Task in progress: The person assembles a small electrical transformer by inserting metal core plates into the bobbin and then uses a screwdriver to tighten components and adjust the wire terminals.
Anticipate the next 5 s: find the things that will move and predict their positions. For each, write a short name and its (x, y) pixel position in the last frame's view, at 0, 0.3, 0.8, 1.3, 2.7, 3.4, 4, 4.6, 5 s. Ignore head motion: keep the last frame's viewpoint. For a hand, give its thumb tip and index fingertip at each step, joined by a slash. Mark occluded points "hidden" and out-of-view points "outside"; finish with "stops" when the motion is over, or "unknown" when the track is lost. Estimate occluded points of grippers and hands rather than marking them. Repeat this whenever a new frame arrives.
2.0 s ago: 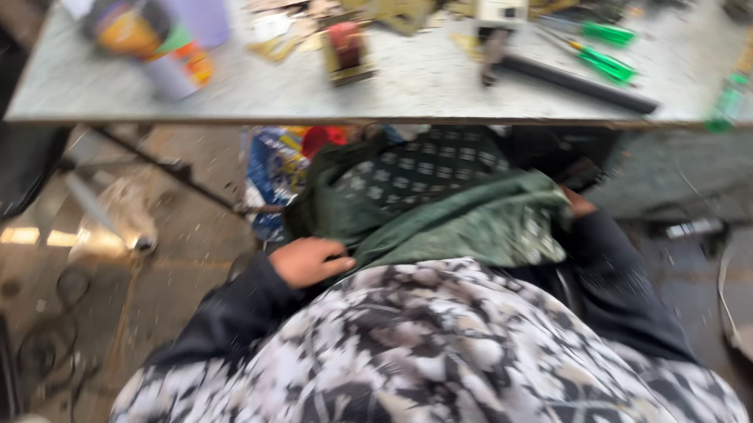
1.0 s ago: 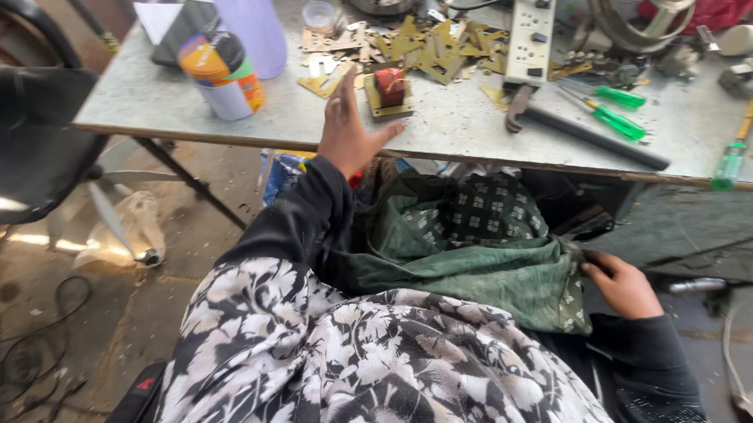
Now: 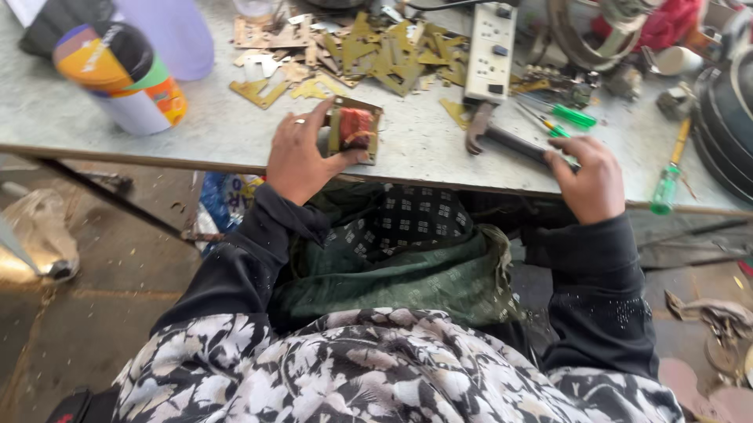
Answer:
small transformer with copper coil: (353, 130) (351, 130) (372, 136) (379, 136) (382, 118) (382, 131) (392, 153) (447, 235) (453, 259)
left hand: (368, 159)/(331, 97) (359, 161)/(333, 90) (375, 175)/(358, 93) (365, 169)/(355, 103) (377, 162)/(330, 104) (362, 157)/(344, 119) (400, 189)/(362, 120) (427, 212)/(446, 213) (439, 258)/(447, 234)
right hand: (551, 156)/(554, 142) (506, 156)/(508, 142) (399, 130)/(398, 109) (405, 119)/(404, 115) (384, 140)/(383, 112) (402, 132)/(403, 124) (416, 140)/(416, 147) (480, 223)/(480, 225) (482, 245)/(485, 250)

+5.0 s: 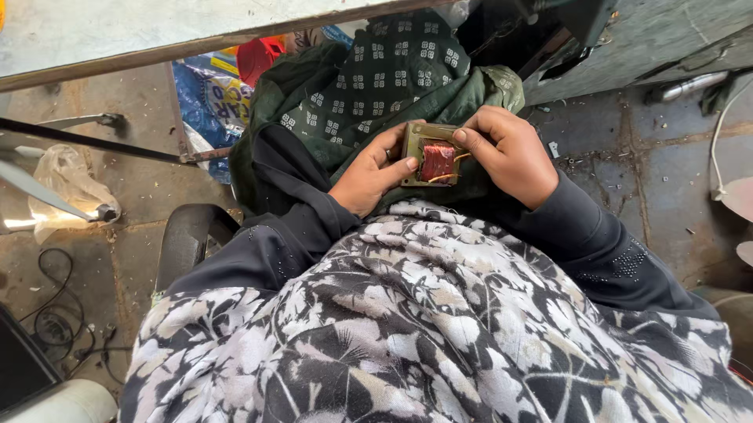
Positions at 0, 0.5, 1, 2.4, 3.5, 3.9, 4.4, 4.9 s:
small transformer with copper coil: (433, 156) (442, 159) (436, 162) (418, 180) (428, 182) (436, 176) (446, 162) (439, 155)
left hand: (411, 163)/(420, 127) (420, 170)/(423, 128) (417, 179)/(412, 135) (400, 170)/(405, 138) (372, 108)/(358, 58) (412, 172)/(425, 138) (423, 165)/(416, 159) (418, 162)/(408, 158)
right hand: (459, 134)/(467, 138) (475, 162)/(466, 149) (468, 165)/(467, 150) (449, 79)/(444, 71) (442, 214)/(438, 169) (467, 169)/(456, 143) (479, 151)/(472, 142) (468, 167)/(463, 155)

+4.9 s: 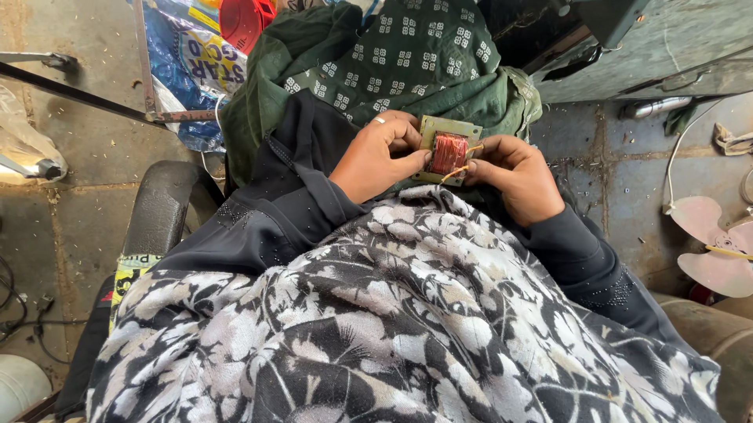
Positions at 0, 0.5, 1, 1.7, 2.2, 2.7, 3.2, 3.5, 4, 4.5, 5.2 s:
small transformer with copper coil: (447, 152) (450, 150) (452, 153) (445, 166) (440, 166) (434, 169) (437, 173) (443, 169) stops
left hand: (425, 156)/(415, 150) (426, 156)/(417, 149) (437, 157)/(431, 144) (445, 162)/(430, 158) (441, 157)/(423, 156) (435, 160)/(416, 161) (443, 165)/(420, 168) (445, 164)/(423, 166) (444, 162)/(422, 164) (443, 163)/(422, 165) (446, 175)/(444, 131)
right hand: (473, 167)/(470, 154) (473, 174)/(479, 155) (478, 171)/(480, 153) (463, 186)/(465, 172) (465, 182)/(458, 161) (461, 178)/(453, 158) (455, 179)/(461, 166) (459, 176)/(467, 163) (458, 177)/(464, 166) (455, 179)/(464, 166) (469, 167)/(473, 153)

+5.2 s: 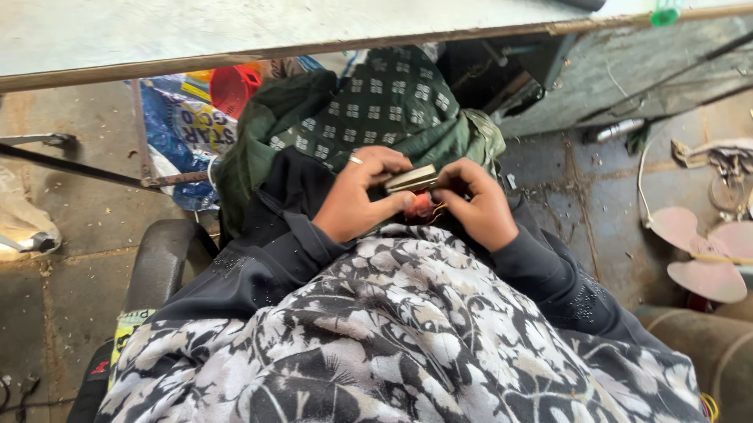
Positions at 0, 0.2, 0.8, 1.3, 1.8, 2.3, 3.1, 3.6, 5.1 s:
small transformer with copper coil: (415, 194) (406, 184) (407, 199) (345, 156) (306, 92) (297, 130) (279, 132) (272, 135) (316, 167)
claw hammer with dark handle: (585, 2) (585, 2) outside (527, 56) (586, 93) outside (514, 89) outside hidden
left hand: (413, 201)/(407, 163) (415, 217)/(398, 160) (407, 229)/(402, 175) (335, 164)/(333, 126) (340, 142)/(301, 47) (334, 165)/(295, 78) (305, 150)/(271, 71) (230, 104)/(287, 108) (245, 140)/(315, 97)
right hand: (438, 193)/(440, 180) (454, 163)/(456, 151) outside (535, 102)/(525, 85) (571, 155)/(590, 114) (570, 151)/(566, 79) (526, 134)/(527, 57) outside (350, 212)/(315, 106)

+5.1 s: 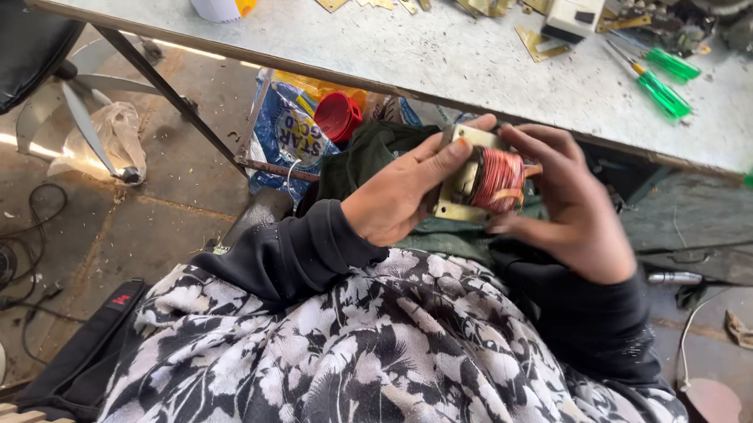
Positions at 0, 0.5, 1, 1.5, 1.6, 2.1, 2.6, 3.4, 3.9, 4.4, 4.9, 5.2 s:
small transformer with copper coil: (482, 176) (471, 214) (462, 224) (464, 211) (465, 210) (465, 209) (468, 216) (467, 215) (463, 214) (461, 213) (453, 235) (449, 237)
left hand: (453, 135)/(494, 125) (460, 160)/(498, 187) (457, 174)/(497, 196) (457, 177)/(488, 173) (459, 181)/(487, 170) (466, 226)/(492, 171) (472, 252)/(493, 176) (472, 239)/(495, 182) (470, 210)/(491, 179) (473, 220)/(487, 182) (462, 201)/(478, 196) (456, 190)/(476, 208)
right hand: (494, 222)/(508, 130) (509, 208)/(515, 199) (507, 205)/(511, 191) (501, 203)/(502, 183) (502, 203)/(502, 183) (511, 211)/(511, 199) (518, 221)/(512, 203) (507, 227)/(514, 215) (501, 216)/(512, 202) (495, 213)/(502, 192) (488, 230)/(478, 207) (488, 239)/(471, 212)

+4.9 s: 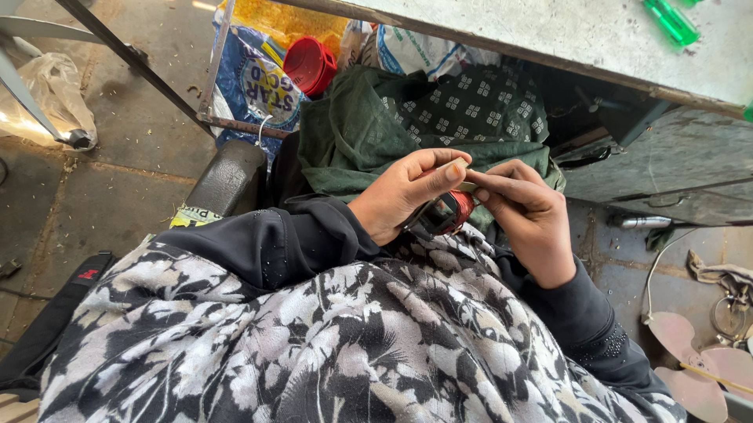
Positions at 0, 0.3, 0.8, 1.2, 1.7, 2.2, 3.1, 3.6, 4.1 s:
small transformer with copper coil: (444, 203) (439, 206) (434, 217) (434, 229) (433, 228) (437, 224) (439, 189) (457, 181) (462, 184)
left hand: (452, 166)/(468, 161) (445, 155)/(467, 174) (449, 169)/(463, 193) (457, 187)/(468, 203) (464, 201)/(470, 194) (466, 211)/(471, 191) (432, 148)/(460, 179) (457, 178)/(477, 170) (467, 191)/(479, 186)
right hand: (480, 196)/(469, 172) (480, 206)/(462, 178) (473, 225)/(456, 193) (468, 235)/(458, 206) (456, 229)/(456, 215) (467, 221)/(467, 211) (484, 201)/(480, 177) (495, 199)/(497, 183) (480, 210)/(492, 203)

